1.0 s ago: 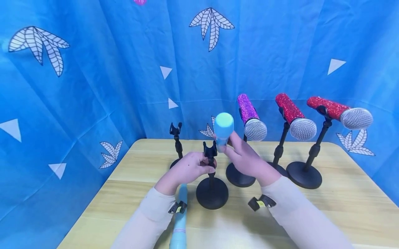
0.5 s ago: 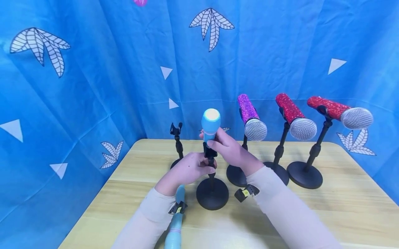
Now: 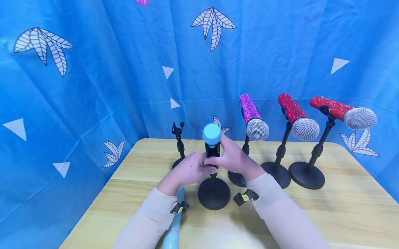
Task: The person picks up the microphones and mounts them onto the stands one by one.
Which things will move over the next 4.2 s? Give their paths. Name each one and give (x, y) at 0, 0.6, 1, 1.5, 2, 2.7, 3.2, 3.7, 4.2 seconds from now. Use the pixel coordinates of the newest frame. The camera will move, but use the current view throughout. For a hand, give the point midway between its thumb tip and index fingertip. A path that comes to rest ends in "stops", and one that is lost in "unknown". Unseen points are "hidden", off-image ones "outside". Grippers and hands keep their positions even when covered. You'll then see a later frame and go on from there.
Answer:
light blue toy microphone: (212, 136) (213, 158) stops
right hand: (202, 148) (202, 153) (203, 155) (204, 154) (219, 158) (218, 202) stops

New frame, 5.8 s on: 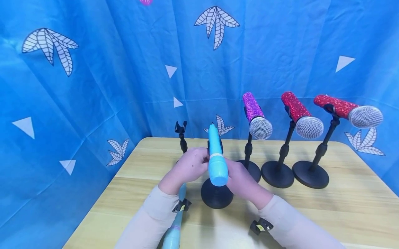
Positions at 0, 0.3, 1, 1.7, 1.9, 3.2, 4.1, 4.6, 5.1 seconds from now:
light blue toy microphone: (216, 156) (217, 151) (217, 138) stops
left hand: (210, 163) (211, 159) (211, 147) (212, 145) (212, 145) (212, 146) (212, 149) (213, 151) (210, 182)
right hand: (213, 170) (215, 171) (214, 172) (217, 168) (217, 168) (212, 168) (211, 171) (213, 173) (219, 191)

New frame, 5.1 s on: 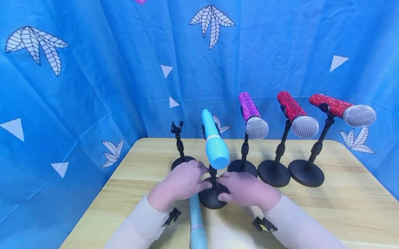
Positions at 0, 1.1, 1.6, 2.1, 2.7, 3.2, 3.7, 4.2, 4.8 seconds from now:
light blue toy microphone: (214, 138) (209, 122) (210, 117) stops
pale mint toy microphone: (196, 219) (196, 219) (196, 219) (196, 219) (196, 219) (199, 220) (200, 219) (197, 165) (183, 136)
black microphone stand: (213, 174) (211, 155) (212, 149) stops
black microphone stand: (180, 147) (180, 147) (180, 147) (180, 147) (180, 147) (180, 148) (178, 156) (181, 166) (183, 176)
left hand: (207, 183) (207, 183) (207, 176) (202, 175) (174, 146) (178, 142) (176, 149) (180, 161) (183, 172)
right hand: (216, 191) (215, 187) (215, 178) (209, 183) (194, 207) (196, 212) (200, 209) (191, 160) (177, 138)

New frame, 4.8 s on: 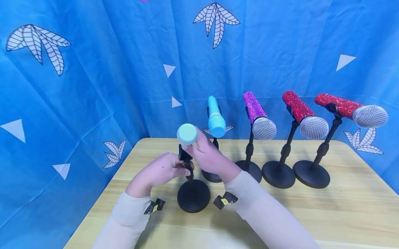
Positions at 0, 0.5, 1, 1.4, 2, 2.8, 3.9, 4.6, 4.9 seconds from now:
pale mint toy microphone: (188, 137) (183, 138) (186, 160) stops
left hand: (187, 173) (186, 173) (184, 172) (184, 171) (184, 171) (185, 172) (183, 170) (183, 167) (184, 166)
right hand: (181, 138) (175, 151) (177, 159) (184, 157) (189, 190) (195, 199) (194, 198) (182, 169) (183, 168)

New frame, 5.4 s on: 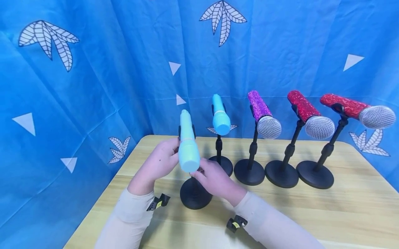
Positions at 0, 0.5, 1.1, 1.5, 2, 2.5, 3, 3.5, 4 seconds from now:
pale mint toy microphone: (188, 141) (188, 138) (188, 139) (188, 139) (188, 139) (187, 140) (187, 140) (183, 135) (178, 121)
black microphone stand: (193, 175) (193, 175) (194, 175) (192, 175) (192, 175) (193, 175) (193, 174) (190, 168) (186, 152)
left hand: (185, 150) (184, 148) (184, 148) (185, 148) (184, 148) (186, 150) (187, 185) (187, 194) (185, 179)
right hand: (188, 172) (187, 170) (187, 166) (186, 166) (187, 170) (189, 173) (201, 192) (197, 198) (192, 181)

